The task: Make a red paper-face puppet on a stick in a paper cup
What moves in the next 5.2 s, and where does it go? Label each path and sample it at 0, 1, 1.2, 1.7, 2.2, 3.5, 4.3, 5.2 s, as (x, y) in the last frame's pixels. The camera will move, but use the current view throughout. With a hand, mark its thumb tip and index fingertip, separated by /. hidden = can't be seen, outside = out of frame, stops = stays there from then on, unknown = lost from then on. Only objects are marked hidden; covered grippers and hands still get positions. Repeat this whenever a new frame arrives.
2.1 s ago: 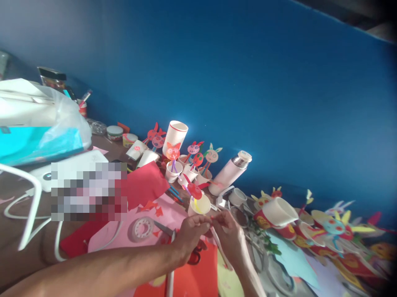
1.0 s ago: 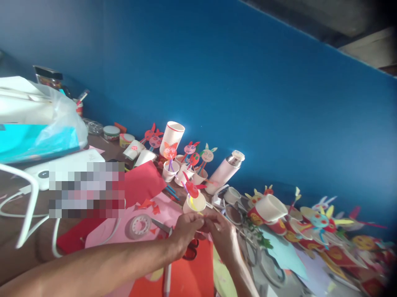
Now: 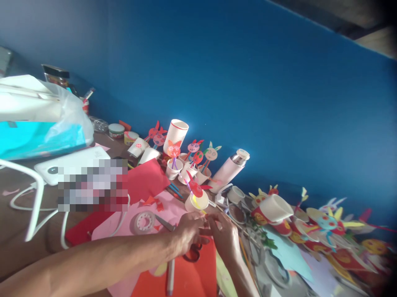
red paper-face puppet with yellow and purple stems: (197, 190) (194, 188) (191, 188) (193, 183) (187, 189) (194, 193) (195, 194) (200, 191)
left hand: (209, 220)/(209, 219) (208, 216)/(205, 216) (207, 215)/(206, 215) (205, 215)/(206, 214) (205, 218)/(204, 217) (209, 225)/(208, 227) (209, 223)/(206, 224) (207, 225)/(204, 226)
right hand: (212, 217)/(208, 219) (211, 218)/(207, 220) (211, 219)/(206, 220) (209, 222)/(203, 222) (214, 216)/(213, 221) (209, 222)/(210, 230) (216, 218)/(205, 225) (209, 224)/(204, 222)

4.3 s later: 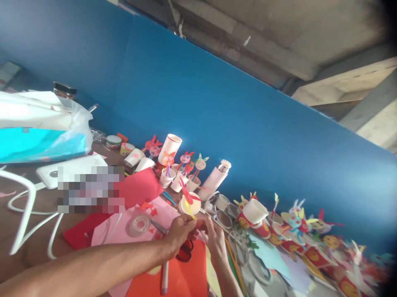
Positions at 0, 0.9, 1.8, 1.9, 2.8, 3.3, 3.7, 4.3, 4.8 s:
red paper-face puppet with yellow and purple stems: (188, 196) (192, 194) (184, 195) (184, 195) (186, 190) (191, 187) (186, 189) (186, 186) (191, 184)
white paper cup: (190, 205) (189, 207) (187, 207) (187, 207) (185, 209) (183, 207) (182, 208) (181, 206) (181, 202)
left hand: (200, 220)/(197, 223) (198, 222)/(196, 224) (195, 228)/(197, 227) (195, 229)/(197, 227) (197, 225)/(195, 227) (196, 223)/(196, 225) (198, 222)/(195, 223) (196, 219)/(192, 223) (194, 217)/(191, 221)
right hand: (206, 216)/(196, 225) (200, 223)/(195, 223) (202, 224)/(196, 223) (202, 224)/(196, 223) (200, 223)/(194, 223) (198, 222)/(195, 221) (198, 220)/(195, 224) (196, 217)/(191, 218) (194, 219)/(191, 218)

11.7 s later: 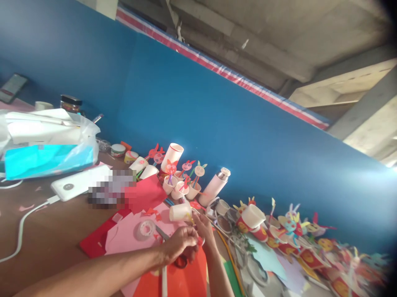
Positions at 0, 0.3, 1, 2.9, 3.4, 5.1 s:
red paper-face puppet with yellow and purple stems: (196, 206) (196, 206) (198, 201) (195, 201) (190, 202) (188, 200)
white paper cup: (181, 213) (181, 213) (190, 215) (189, 218) (189, 217) (184, 215)
left hand: (197, 241)/(196, 240) (196, 242)/(197, 241) (195, 223)/(196, 227) (193, 223)/(194, 229) (191, 224)/(192, 227) (194, 230)/(197, 234)
right hand: (194, 212)/(192, 222) (190, 211)/(189, 214) (198, 224)/(196, 227) (210, 223)/(207, 224) (202, 236)/(199, 237) (199, 231)/(193, 231)

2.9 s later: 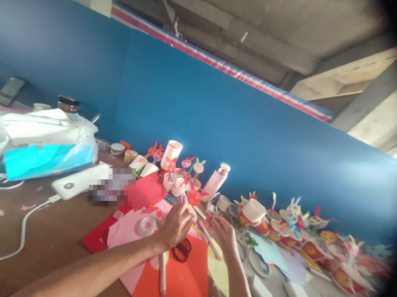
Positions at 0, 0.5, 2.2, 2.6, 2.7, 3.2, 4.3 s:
left hand: (193, 219)/(194, 224) (190, 220)/(192, 222) (193, 225)/(197, 229) (195, 227)/(197, 231) (195, 229)/(198, 233) (193, 229)/(200, 229) (192, 224)/(196, 224)
right hand: (210, 218)/(207, 219) (202, 230)/(199, 231) (199, 226)/(193, 226) (198, 223)/(197, 220) (198, 223)/(198, 217) (198, 225)/(194, 230) (201, 220)/(200, 217)

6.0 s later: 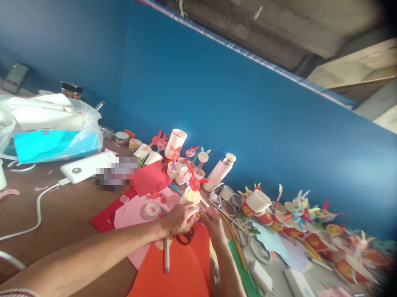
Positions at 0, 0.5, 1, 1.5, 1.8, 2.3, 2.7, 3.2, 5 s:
right hand: (200, 210)/(198, 216) (200, 211)/(197, 217) (202, 212)/(196, 213) (200, 215)/(196, 213) (199, 214)/(196, 214) (200, 213)/(197, 214) (200, 214)/(196, 211) (200, 213)/(198, 212) (213, 209)/(208, 209)

